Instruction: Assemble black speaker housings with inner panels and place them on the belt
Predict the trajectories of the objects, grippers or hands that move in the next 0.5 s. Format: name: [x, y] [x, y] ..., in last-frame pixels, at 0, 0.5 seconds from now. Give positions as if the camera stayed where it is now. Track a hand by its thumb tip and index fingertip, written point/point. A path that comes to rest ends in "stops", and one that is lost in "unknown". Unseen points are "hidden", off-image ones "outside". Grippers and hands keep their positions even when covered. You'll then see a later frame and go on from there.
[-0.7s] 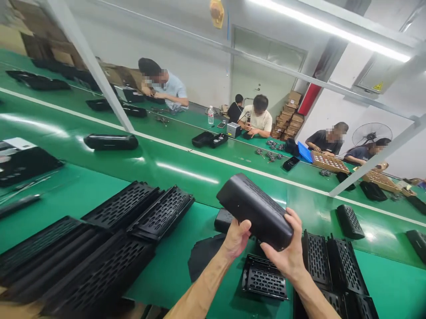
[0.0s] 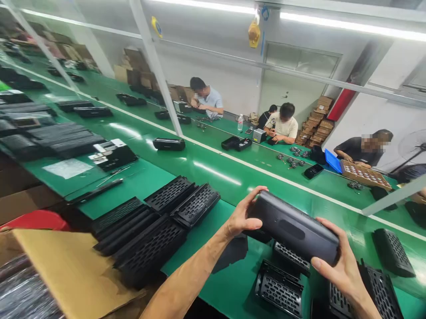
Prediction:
left hand: [259, 226]/[265, 189] [269, 228]/[266, 207]
right hand: [315, 255]/[324, 221] [290, 244]/[313, 209]

